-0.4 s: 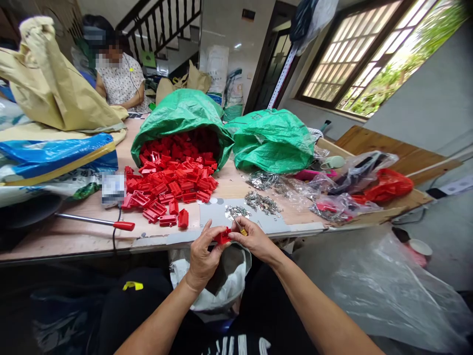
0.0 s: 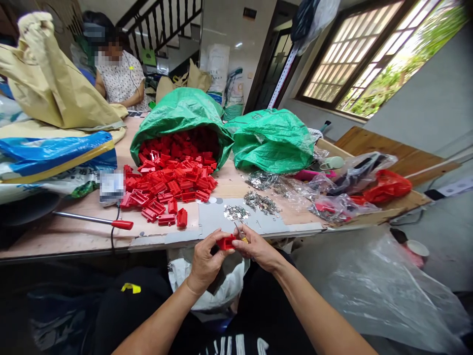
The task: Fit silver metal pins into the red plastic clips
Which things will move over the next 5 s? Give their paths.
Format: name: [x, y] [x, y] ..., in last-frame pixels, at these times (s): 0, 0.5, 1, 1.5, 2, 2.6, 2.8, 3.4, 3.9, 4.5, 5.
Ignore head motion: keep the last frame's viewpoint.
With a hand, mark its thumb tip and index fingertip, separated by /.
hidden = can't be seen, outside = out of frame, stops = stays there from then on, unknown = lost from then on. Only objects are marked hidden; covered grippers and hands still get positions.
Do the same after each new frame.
red plastic clip: [226, 243] [228, 244] [211, 224] [212, 224] [215, 229] [215, 230] [217, 231] [213, 227] stops
small yellow-handled screwdriver: [242, 236] [242, 240] [255, 219] [253, 216] [240, 220] [233, 225] [233, 226] [234, 224] [233, 227] [232, 225] [229, 231]
left hand: [232, 247]/[231, 235] [231, 250]/[229, 236] [210, 225]/[206, 212] [213, 227]/[209, 214] [220, 234]/[216, 222] [220, 234]/[217, 222] [221, 236]/[220, 224] [217, 232]/[213, 217] [220, 234]/[217, 218] [217, 232]/[217, 218] [215, 230]/[221, 213]
right hand: [233, 240]/[236, 237] [236, 247]/[236, 243] [250, 219]/[247, 218] [247, 217]/[247, 217] [227, 218]/[229, 220] [222, 223]/[223, 224] [223, 224]/[224, 225] [226, 222]/[228, 225] [223, 226]/[228, 231] [227, 226]/[224, 226] [227, 234]/[222, 232]

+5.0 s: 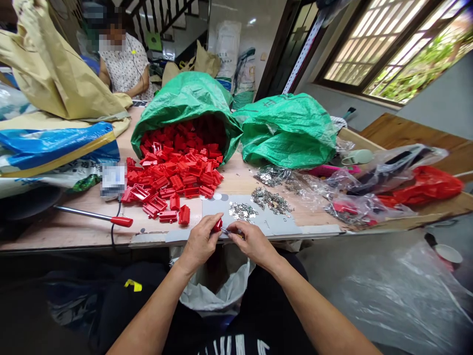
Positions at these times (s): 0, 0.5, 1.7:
left hand: [218, 230]/[226, 213] [219, 230]/[227, 213] [217, 235]/[221, 222]

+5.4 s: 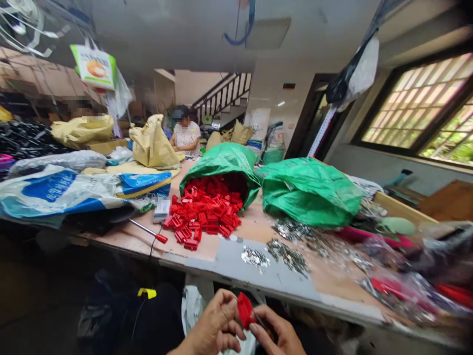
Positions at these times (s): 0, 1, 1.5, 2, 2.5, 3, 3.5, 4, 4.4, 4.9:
red plastic clip: [245, 310] [227, 327] [227, 286] [229, 278] [234, 296] [232, 274] [232, 279] [236, 284] [233, 290] [232, 280]
small yellow-handled screwdriver: [265, 326] [263, 271] [272, 268] [256, 281] [257, 297] [260, 277] [254, 287] [255, 291] [279, 284] [276, 280]
left hand: [235, 299]/[239, 304] [228, 325]/[227, 306] [227, 286]/[226, 268] [229, 277]/[229, 265] [230, 276]/[246, 299] [234, 272]/[235, 266] [236, 278]/[234, 264] [238, 283]/[238, 268] [238, 292]/[232, 276] [238, 288]/[235, 273]
right hand: [248, 333]/[248, 342] [259, 271]/[260, 272] [266, 266]/[264, 264] [248, 282]/[245, 283] [248, 295]/[244, 299] [251, 280]/[247, 280] [245, 287]/[243, 290] [243, 299]/[244, 296] [269, 283]/[269, 286] [271, 278]/[266, 273]

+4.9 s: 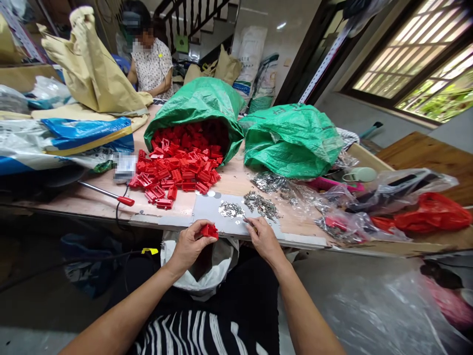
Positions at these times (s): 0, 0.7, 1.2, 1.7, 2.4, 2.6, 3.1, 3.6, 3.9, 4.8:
small yellow-handled screwdriver: [252, 226] [284, 228] [271, 217] [275, 217] [249, 230] [236, 234] [232, 235] stops
right hand: [248, 225]/[243, 221] [278, 225]/[275, 224] [267, 216]/[265, 216] [268, 213]/[267, 215] [238, 229]/[238, 229] [227, 234]/[225, 235] [224, 235]/[218, 236] [224, 233]/[226, 237] [222, 234]/[222, 238] [223, 234]/[226, 240]

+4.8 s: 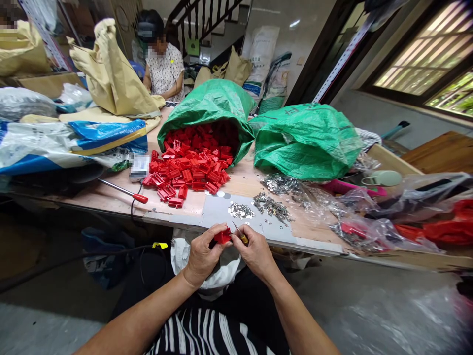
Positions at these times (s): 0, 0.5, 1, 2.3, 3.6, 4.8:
red plastic clip: [222, 236] [222, 236] [224, 239] [224, 240] [225, 241] [221, 224]
small yellow-handled screwdriver: [242, 236] [242, 236] [241, 237] [242, 238] [243, 240] [240, 226]
left hand: [229, 242]/[227, 227] [229, 243]/[228, 228] [230, 244]/[230, 230] [229, 245]/[230, 231] [229, 246]/[232, 232] [225, 230]/[227, 220]
right hand: [233, 235]/[236, 241] [234, 237]/[237, 242] [235, 238]/[236, 243] [234, 238]/[236, 243] [236, 240]/[238, 245] [237, 228]/[232, 226]

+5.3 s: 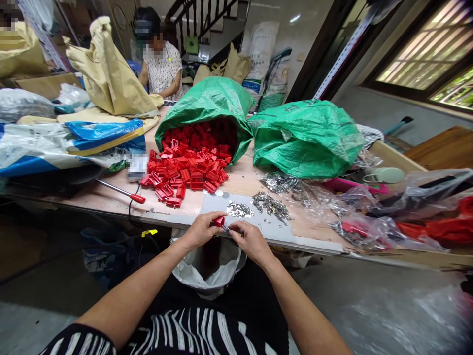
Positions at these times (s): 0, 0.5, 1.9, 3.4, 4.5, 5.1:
red plastic clip: [219, 222] [219, 222] [220, 224] [213, 227] [219, 243] hidden
small yellow-handled screwdriver: [234, 229] [233, 231] [230, 230] [239, 235] [234, 244] [211, 206]
left hand: [222, 228]/[228, 215] [221, 229]/[227, 218] [222, 230]/[227, 220] [221, 231]/[219, 221] [217, 234]/[213, 241] [210, 248]/[208, 242]
right hand: [232, 231]/[228, 230] [231, 231]/[227, 231] [231, 231]/[227, 231] [239, 236]/[233, 232] [221, 248]/[220, 239] [209, 208]/[206, 204]

